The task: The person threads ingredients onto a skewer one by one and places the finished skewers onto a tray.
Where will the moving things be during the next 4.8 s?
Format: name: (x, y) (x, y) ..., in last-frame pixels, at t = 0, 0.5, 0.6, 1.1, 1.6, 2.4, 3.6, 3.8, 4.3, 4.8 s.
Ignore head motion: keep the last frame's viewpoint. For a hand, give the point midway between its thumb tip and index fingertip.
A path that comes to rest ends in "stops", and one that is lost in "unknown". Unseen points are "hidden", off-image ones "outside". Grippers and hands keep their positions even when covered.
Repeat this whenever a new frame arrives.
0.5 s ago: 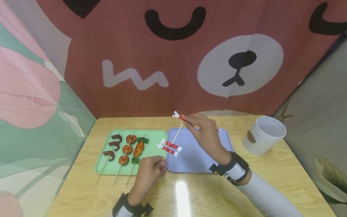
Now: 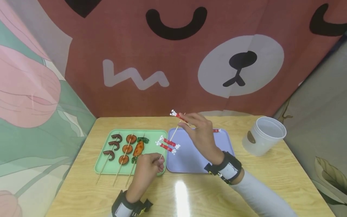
wooden skewer with red-and-white rolls: (170, 142) (172, 139) (170, 136) (165, 137) (160, 142) (172, 144) (171, 142) (171, 140) (154, 146) hidden
red-and-white enoki meat roll: (179, 117) (172, 129) (170, 131) (167, 135) (161, 140) (173, 144) (173, 139) (173, 135) (155, 141) hidden
red-and-white enoki meat roll: (215, 131) (215, 131) (215, 131) (215, 131) (213, 131) (191, 121) (180, 124) (175, 130) (156, 137) hidden
left hand: (165, 162) (167, 161) (167, 159) (161, 160) (156, 166) (163, 167) (165, 161) (166, 161) (155, 165) unknown
right hand: (180, 121) (174, 130) (171, 133) (189, 122) (216, 131) (193, 121) (180, 126) (177, 130) (184, 130) unknown

